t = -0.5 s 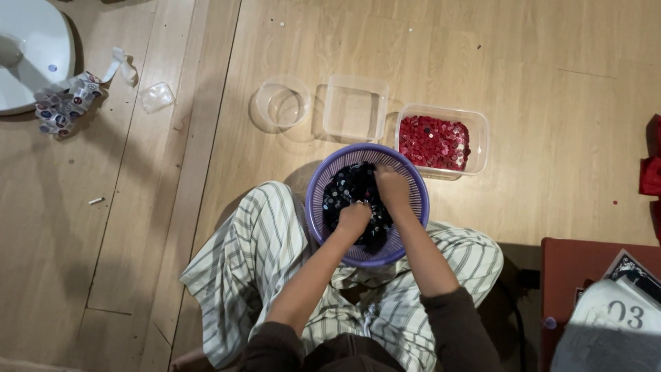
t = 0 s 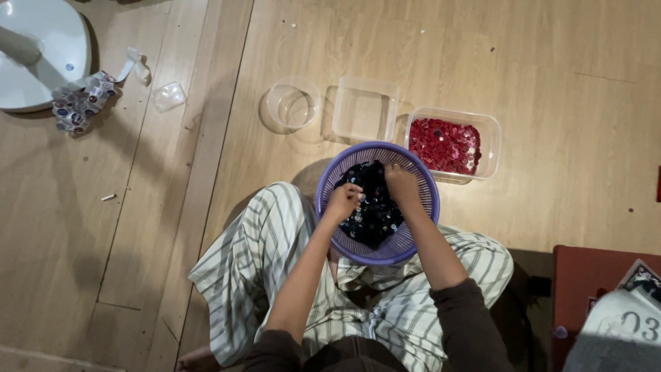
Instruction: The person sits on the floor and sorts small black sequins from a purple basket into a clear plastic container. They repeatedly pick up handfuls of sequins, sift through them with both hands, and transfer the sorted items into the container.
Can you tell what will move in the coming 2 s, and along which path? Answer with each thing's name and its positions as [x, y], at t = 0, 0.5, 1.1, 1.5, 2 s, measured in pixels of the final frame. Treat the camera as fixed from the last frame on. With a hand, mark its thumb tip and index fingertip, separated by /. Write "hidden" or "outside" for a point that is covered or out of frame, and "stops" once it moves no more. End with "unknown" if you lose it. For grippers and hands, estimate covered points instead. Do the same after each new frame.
bunch of black sequins: [368, 204] [372, 199] [372, 198] [372, 198] [364, 189]
left hand: [359, 197]/[361, 191] [367, 192]/[372, 187] [367, 191]/[370, 187] [362, 188]/[360, 187] [442, 148]/[442, 131]
right hand: [390, 172]/[390, 169] [405, 174]/[405, 169] [380, 174]/[379, 171] [387, 178]/[386, 179] [384, 183]/[387, 185]

